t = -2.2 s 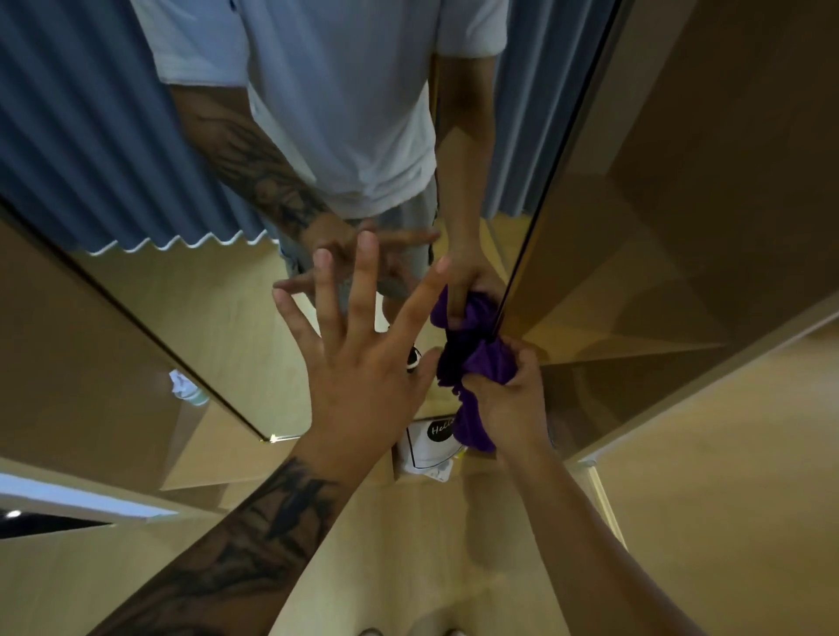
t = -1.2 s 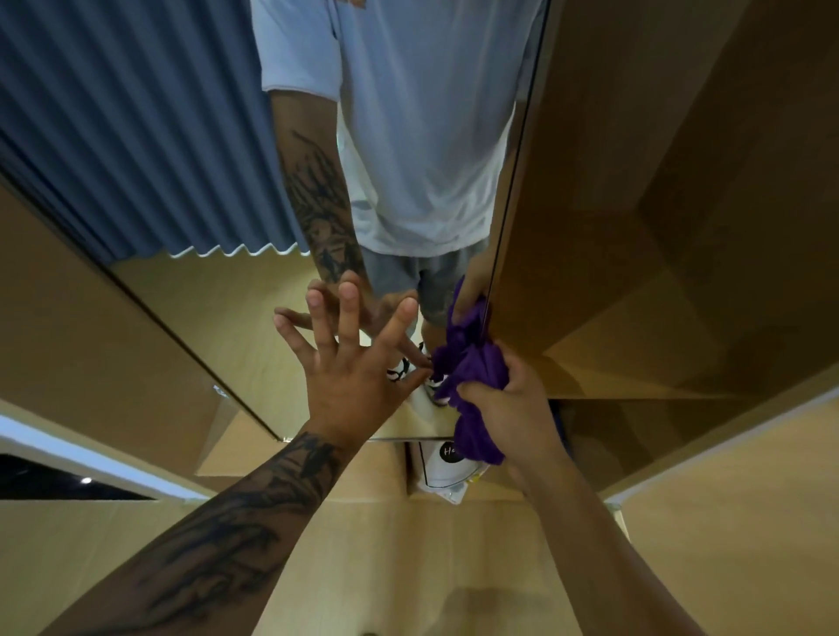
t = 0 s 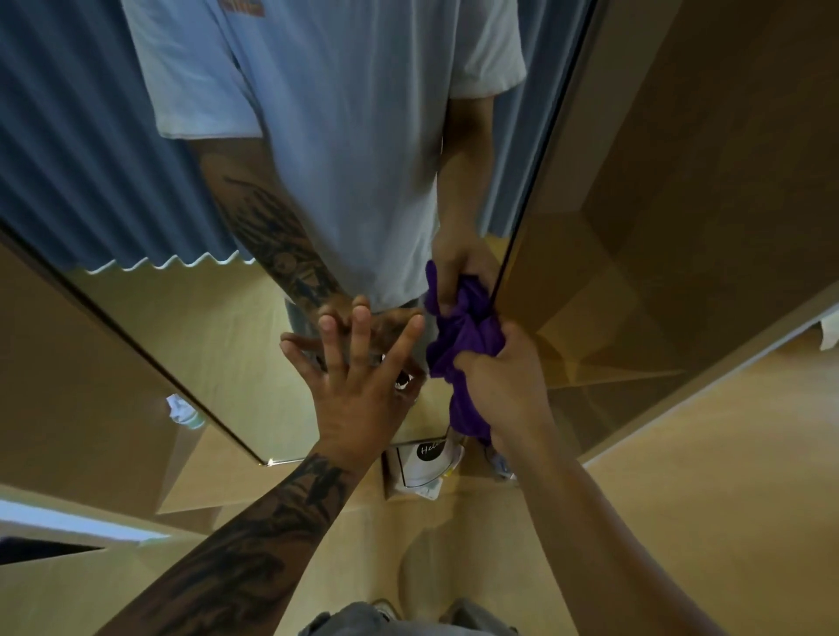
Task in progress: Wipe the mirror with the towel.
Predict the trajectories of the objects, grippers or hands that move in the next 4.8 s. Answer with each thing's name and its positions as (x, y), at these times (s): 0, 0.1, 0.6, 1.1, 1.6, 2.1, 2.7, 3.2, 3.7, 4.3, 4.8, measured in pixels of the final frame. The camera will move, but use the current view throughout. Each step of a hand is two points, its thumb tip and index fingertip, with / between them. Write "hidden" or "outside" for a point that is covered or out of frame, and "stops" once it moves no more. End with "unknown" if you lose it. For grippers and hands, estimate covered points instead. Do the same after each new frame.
purple towel: (465, 351) (466, 351) (471, 354) (479, 330) (480, 327) (477, 336) (485, 310) (498, 267) (530, 216) (605, 44) (591, 65)
left hand: (429, 365)/(410, 314) (427, 365)/(411, 315) (425, 366)/(408, 314) (428, 366)/(408, 311) (429, 367)/(408, 313) (425, 370)/(405, 312) (396, 351)/(404, 296) (459, 209)/(428, 88) (453, 219)/(422, 96) (445, 181)/(424, 8) (479, 110)/outside
right hand: (459, 355)/(466, 326) (453, 360)/(463, 324) (450, 356)/(458, 319) (462, 322)/(472, 280) (463, 329)/(477, 282) (455, 338)/(468, 296) (473, 303)/(482, 269) (483, 270)/(501, 211) (503, 212)/(530, 149) (589, 16)/outside (551, 58)/outside

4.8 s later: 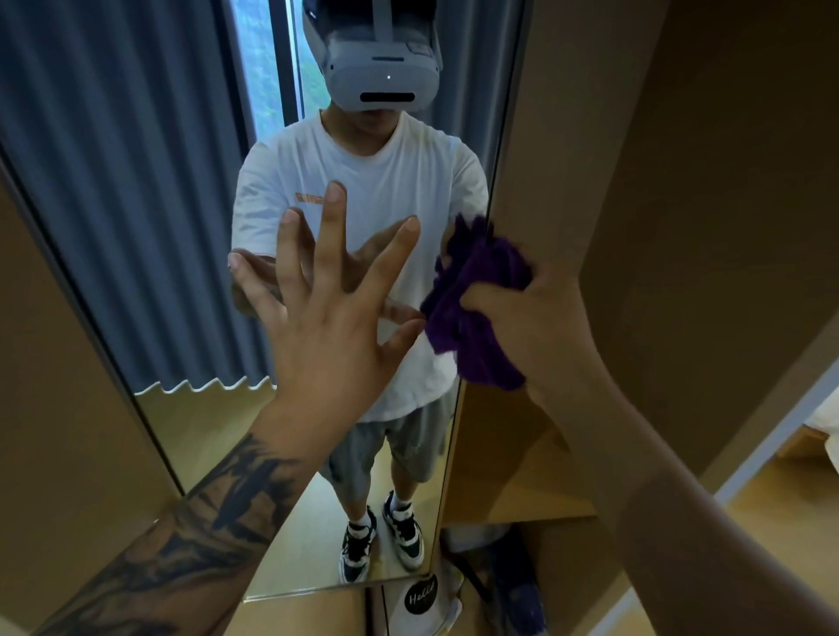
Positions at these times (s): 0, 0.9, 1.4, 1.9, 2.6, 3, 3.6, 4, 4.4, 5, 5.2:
purple towel: (472, 299) (471, 276) (464, 311) (455, 351) (464, 326) (464, 308) (461, 316) (468, 267) (486, 144) (486, 133) (493, 81)
left hand: (420, 312)/(401, 222) (418, 309)/(399, 227) (418, 311)/(396, 227) (411, 324)/(395, 232) (425, 334)/(396, 236) (423, 329)/(396, 234) (411, 325)/(394, 232) (393, 205)/(362, 97) (406, 163)/(378, 17) (409, 153)/(377, 14) (407, 154)/(375, 15)
right hand: (453, 293)/(480, 256) (456, 270)/(473, 230) (454, 301)/(463, 280) (447, 341)/(455, 321) (449, 321)/(469, 278) (452, 301)/(462, 272) (452, 317)/(457, 287) (454, 262)/(467, 225) (482, 118)/(498, 86) (479, 111)/(498, 77) (481, 64)/(509, 23)

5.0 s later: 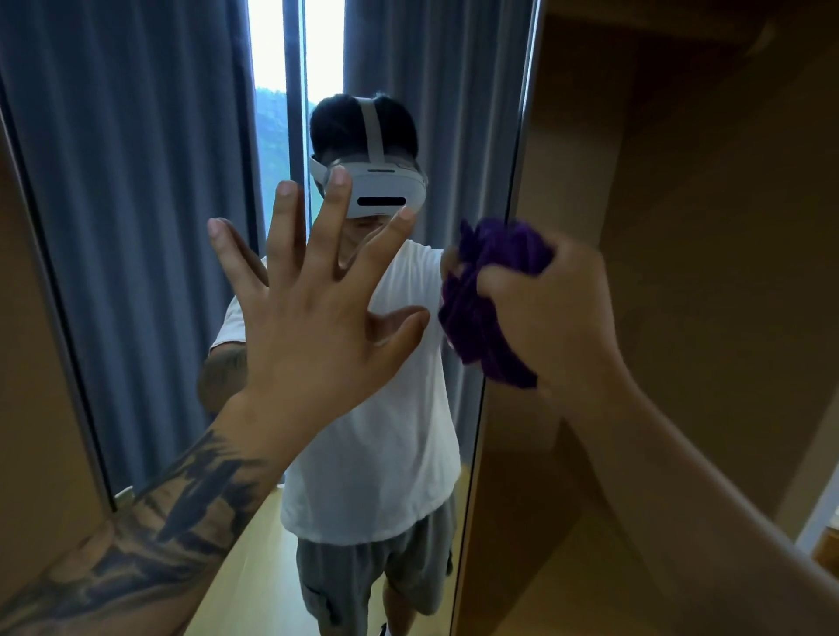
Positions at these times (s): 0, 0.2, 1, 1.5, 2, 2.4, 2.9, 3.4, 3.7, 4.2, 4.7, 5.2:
purple towel: (485, 288) (489, 250) (496, 258) (502, 228) (491, 310) (500, 229) (510, 123) (503, 226) (516, 82) (516, 144) (504, 230) outside
left hand: (419, 303)/(396, 206) (417, 304)/(394, 208) (420, 306)/(395, 212) (419, 309)/(395, 211) (421, 309)/(397, 213) (413, 291)/(391, 215) (429, 209)/(415, 130) (434, 213)/(418, 129) (430, 217)/(414, 133) (438, 223)/(417, 136) (438, 238)/(416, 142) (430, 240)/(416, 141)
right hand: (478, 272)/(493, 248) (478, 239)/(499, 209) (490, 239)/(505, 222) (490, 205)/(508, 192) (479, 292)/(498, 263) (482, 209)/(513, 173) (499, 88)/(545, 29) (481, 204)/(531, 159) (496, 51)/(539, 4) (499, 106)/(533, 62) (482, 208)/(528, 162) outside

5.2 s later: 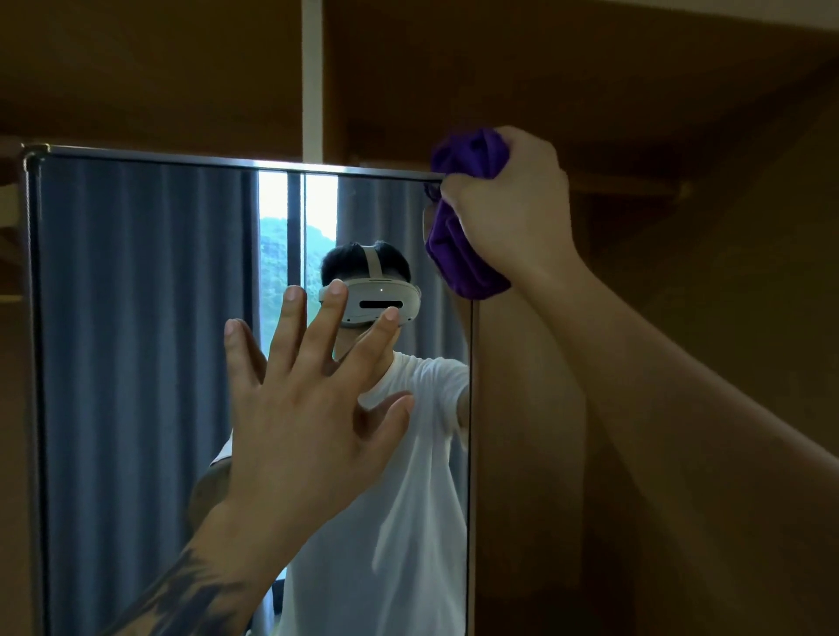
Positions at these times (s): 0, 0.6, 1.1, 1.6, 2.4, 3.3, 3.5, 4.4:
purple towel: (461, 210) (379, 198) (400, 201) (298, 189) (372, 187) (361, 197) (367, 197) (254, 270)
left hand: (401, 399)/(384, 315) (402, 399)/(384, 314) (401, 399)/(381, 316) (400, 400)/(385, 314) (395, 400)/(377, 318) (318, 403)/(309, 333) (250, 367)/(227, 291) (68, 340)/(20, 271)
right hand: (443, 179)/(460, 155) (388, 214)/(390, 167) (398, 219)/(409, 158) (302, 201)/(304, 147) (380, 203)/(379, 155) (347, 229)/(360, 148) (340, 246)/(355, 172) (292, 319)/(250, 258)

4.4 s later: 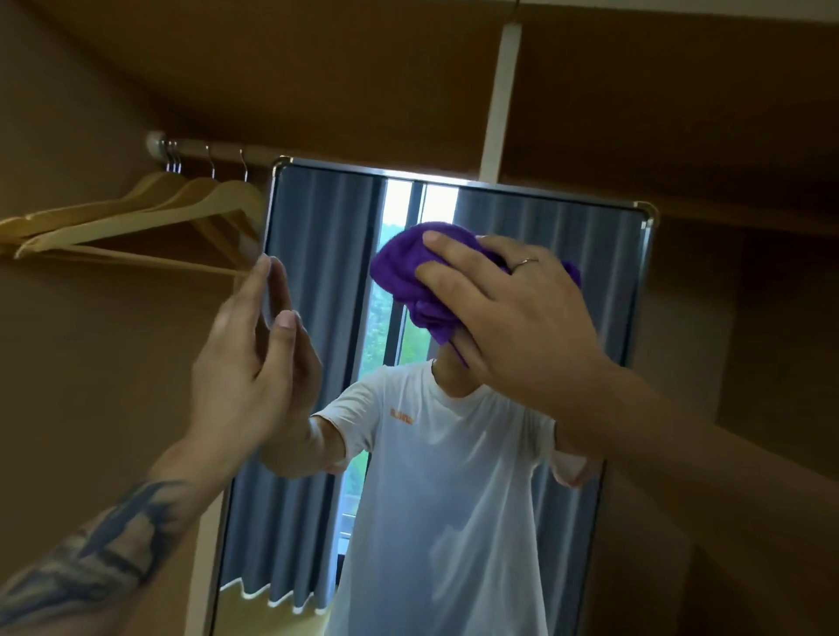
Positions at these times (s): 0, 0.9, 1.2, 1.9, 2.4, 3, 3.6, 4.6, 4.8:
purple towel: (426, 273) (285, 266) (319, 209) (339, 182) (364, 238) (424, 286) (496, 273) (489, 358) (504, 287)
left hand: (282, 311)/(261, 253) (264, 326)/(258, 282) (254, 331)/(250, 289) (254, 336)/(243, 293) (250, 336)/(241, 296) (249, 339)/(248, 300) (241, 340)/(240, 301) (234, 341)/(233, 304) (234, 338)/(233, 301)
right hand: (449, 321)/(426, 263) (320, 312)/(284, 267) (342, 255)/(321, 206) (363, 217)/(344, 162) (384, 281)/(360, 235) (467, 324)/(426, 279) (525, 332)/(499, 272) (538, 391)/(484, 354) (524, 341)/(507, 280)

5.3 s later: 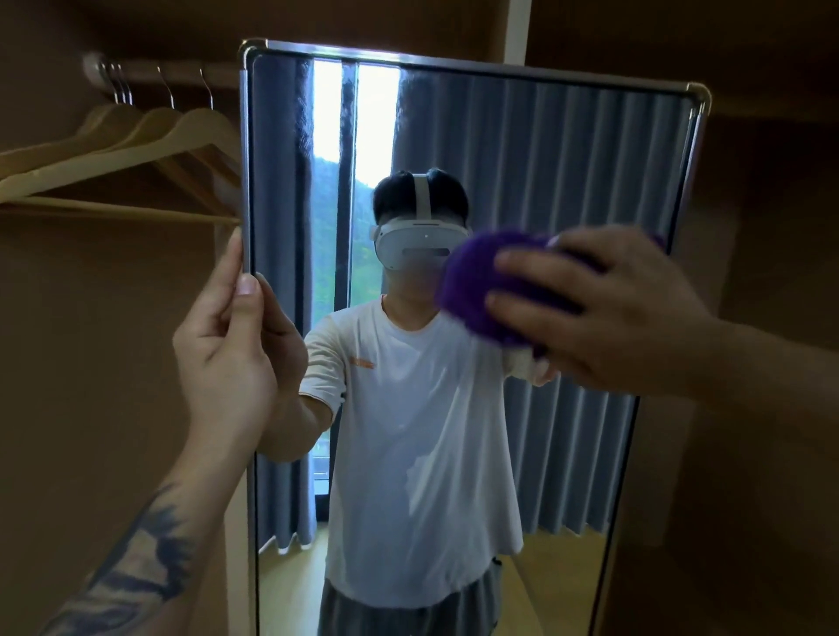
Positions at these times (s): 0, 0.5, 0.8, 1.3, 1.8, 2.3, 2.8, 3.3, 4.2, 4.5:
purple towel: (496, 286) (482, 303) (436, 294) (404, 241) (395, 232) (345, 318) (318, 314) (300, 201) (289, 371) (308, 302)
left hand: (245, 281)/(233, 240) (244, 283)/(235, 242) (242, 289)/(230, 243) (243, 299)/(237, 256) (243, 303)/(234, 260) (248, 311)/(239, 265) (246, 325)/(241, 281) (244, 353)/(237, 311) (245, 412)/(247, 369) (242, 410)/(239, 371)
right hand: (524, 327)/(494, 285) (526, 328)/(482, 299) (479, 322)/(439, 290) (451, 279)/(408, 236) (425, 275)/(399, 231) (389, 340)/(344, 318) (365, 331)/(319, 312) (339, 255)/(303, 187) (322, 396)/(286, 370) (341, 346)/(311, 299)

